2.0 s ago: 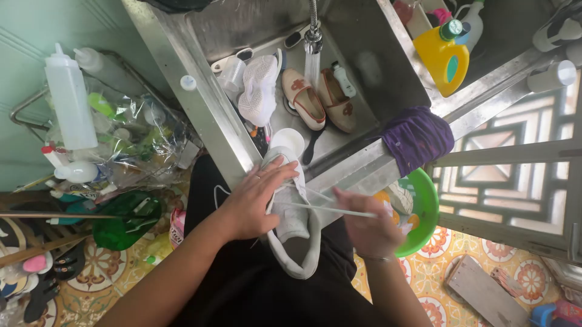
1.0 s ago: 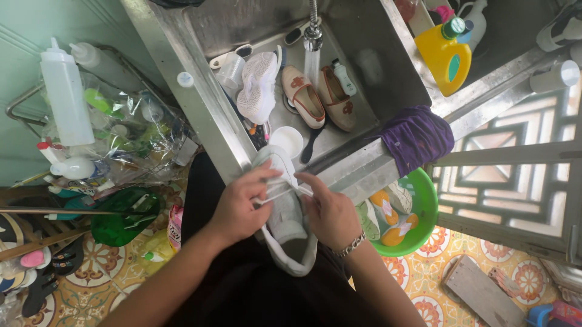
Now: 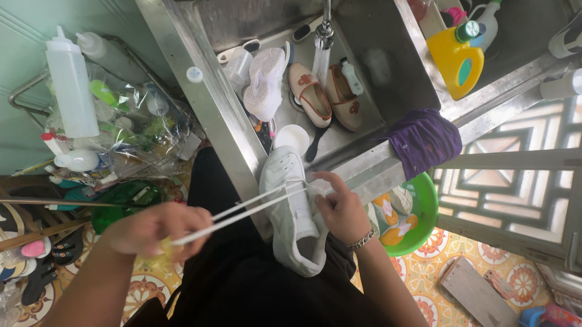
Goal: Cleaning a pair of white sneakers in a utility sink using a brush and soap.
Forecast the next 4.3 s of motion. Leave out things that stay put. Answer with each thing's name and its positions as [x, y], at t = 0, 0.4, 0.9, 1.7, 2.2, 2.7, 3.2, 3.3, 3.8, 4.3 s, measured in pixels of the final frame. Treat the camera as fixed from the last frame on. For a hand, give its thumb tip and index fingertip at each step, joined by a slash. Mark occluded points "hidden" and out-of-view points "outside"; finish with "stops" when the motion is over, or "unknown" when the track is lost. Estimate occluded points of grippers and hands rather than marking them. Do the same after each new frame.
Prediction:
white sneaker: [292, 209] [290, 209] [303, 211] [307, 213] [309, 217] [306, 214] [304, 214] [305, 214] [303, 217] [303, 203]
white shoelace: [238, 213] [206, 199] [173, 197] [325, 157] [320, 167] [316, 171] [312, 173] [311, 173] [400, 93] [333, 139]
left hand: [193, 256]/[214, 253] [110, 213]/[114, 227] [114, 191]/[114, 195] [303, 200]/[318, 153] [303, 198]/[315, 153] [301, 196]/[303, 170] [302, 195]/[308, 147] [302, 196]/[309, 148] [301, 200]/[313, 150] [306, 185]/[290, 122]
right hand: [318, 201]/[317, 176] [316, 201]/[309, 177] [331, 207]/[318, 173] [354, 141]/[355, 134] [315, 174]/[327, 132] [321, 178]/[327, 153] [316, 176]/[317, 172] [317, 173]/[320, 171] [457, 66]/[465, 67] [328, 147]/[334, 150]

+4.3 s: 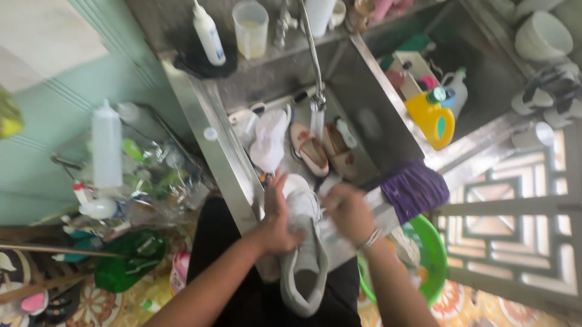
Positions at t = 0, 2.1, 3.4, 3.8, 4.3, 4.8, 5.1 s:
white sneaker: [303, 245] [301, 211] [322, 126] [315, 126] stops
white sneaker: [269, 139] [269, 139] [287, 147] [305, 196] [281, 233] [277, 234] [283, 237]
white shoelace: [329, 188] [261, 17] [258, 31] [258, 31] hidden hidden hidden
white shoelace: hidden hidden hidden [318, 177] [277, 229] [280, 233] [290, 242]
left hand: [306, 230]/[290, 174] [251, 19]/outside [283, 147]/[267, 145] [275, 203]/[308, 215] [270, 258]/[262, 239] [275, 258]/[266, 236] [268, 264]/[268, 240]
right hand: [324, 196]/[330, 198] [299, 230]/[298, 222] [335, 144]/[342, 131] [331, 195]/[320, 180] [295, 267]/[301, 202] [301, 248]/[307, 246] [330, 237]/[319, 235]

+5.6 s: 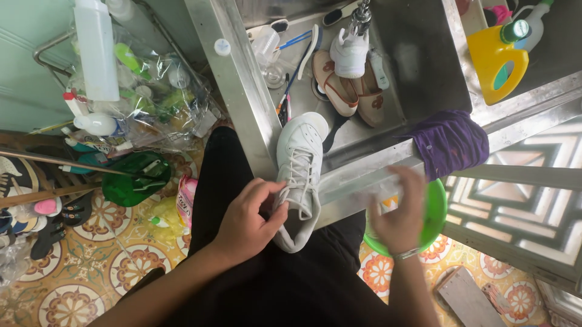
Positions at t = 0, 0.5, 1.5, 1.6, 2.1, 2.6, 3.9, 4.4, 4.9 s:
white sneaker: [298, 180] [295, 185] [287, 190] [287, 192] [288, 189] [290, 190] [291, 190] [285, 193] [290, 193]
white shoelace: [298, 177] [304, 182] [272, 178] [272, 180] [242, 179] [293, 181] [330, 191] [284, 195] [258, 206]
left hand: [288, 206]/[283, 185] [288, 185]/[281, 184] [253, 177]/[258, 178] [253, 176]/[259, 179] [161, 116]/[166, 110] [285, 197]/[274, 201] [281, 206]/[286, 190] [274, 217]/[260, 211] [167, 227]/[200, 236]
right hand: [376, 194]/[390, 174] [307, 212]/[344, 177] [309, 215]/[300, 189] [307, 216]/[298, 195] [310, 215]/[321, 215] [309, 217]/[320, 215] [394, 196]/[437, 180] [312, 206]/[310, 185] [319, 208]/[305, 185]

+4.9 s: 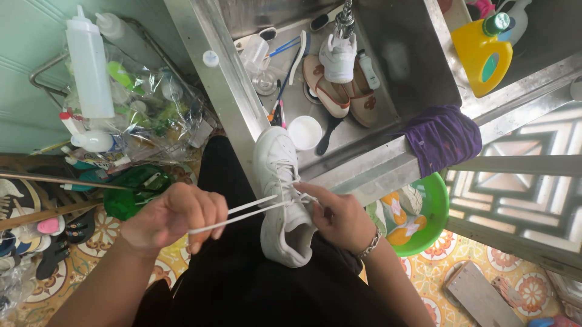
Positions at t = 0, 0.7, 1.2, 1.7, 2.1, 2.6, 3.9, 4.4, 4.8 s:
white sneaker: [283, 195] [286, 196] [290, 211] [294, 213] [295, 210] [294, 202] [332, 206] [348, 202] [346, 199]
white shoelace: [250, 209] [269, 187] [314, 213] [329, 222] [363, 215] [296, 190] [309, 235] [266, 206] [331, 182]
left hand: [161, 234]/[195, 242] [236, 193]/[231, 171] [267, 213]/[289, 190] [271, 213]/[295, 190] [271, 210]/[298, 185] [281, 199]/[288, 177] [251, 318]/[291, 262] [160, 256]/[168, 265] [180, 161]/[172, 158]
right hand: [313, 209]/[297, 186] [299, 200]/[297, 194] [375, 226]/[358, 232] [411, 226]/[381, 242] [520, 242]/[479, 261] [305, 212]/[323, 174] [375, 199]/[414, 168] [381, 203]/[397, 178] [355, 217]/[352, 191]

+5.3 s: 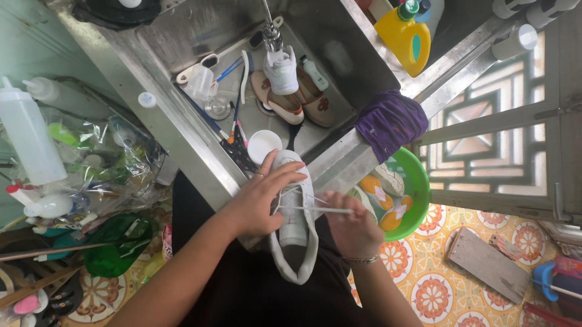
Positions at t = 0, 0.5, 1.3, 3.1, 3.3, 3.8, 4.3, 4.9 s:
white sneaker: [293, 216] [301, 221] [283, 217] [383, 210] [340, 209] [298, 205] [303, 85] [320, 115]
white shoelace: [314, 208] [343, 210] [340, 208] [231, 185] [216, 201] [234, 212] [201, 213] [279, 194]
left hand: [279, 218]/[303, 178] [283, 214]/[309, 186] [272, 212]/[286, 178] [74, 241]/[66, 230] [239, 243]/[223, 224] [244, 216]/[243, 219] [271, 265]/[254, 251] [254, 180]/[255, 173]
right hand: [368, 213]/[353, 220] [458, 213]/[418, 225] [421, 224]/[425, 214] [415, 238]/[408, 201] [382, 239]/[368, 195] [334, 231]/[315, 194] [309, 211]/[290, 141] [306, 184]/[289, 192]

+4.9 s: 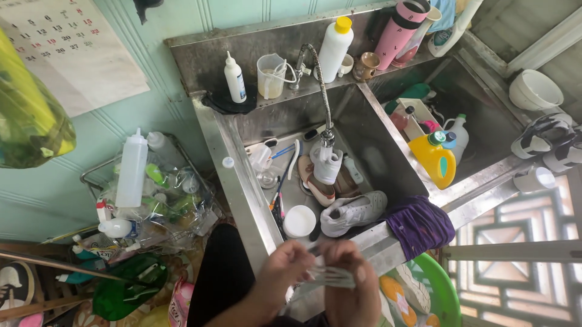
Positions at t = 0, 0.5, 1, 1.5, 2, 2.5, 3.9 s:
white shoelace: [329, 275] [324, 247] [329, 224] [298, 188] [290, 54] [282, 57] hidden
left hand: [305, 256]/[306, 250] [305, 252]/[304, 266] [308, 218]/[315, 221] [287, 160]/[300, 165] [290, 42]/[284, 46] [284, 54]/[283, 45] [267, 79]/[271, 79]
right hand: [362, 271]/[343, 275] [341, 232]/[331, 217] [345, 206]/[330, 212] [288, 168]/[297, 149] [302, 191]/[308, 178] [320, 209]/[322, 204] [302, 188]/[303, 187]

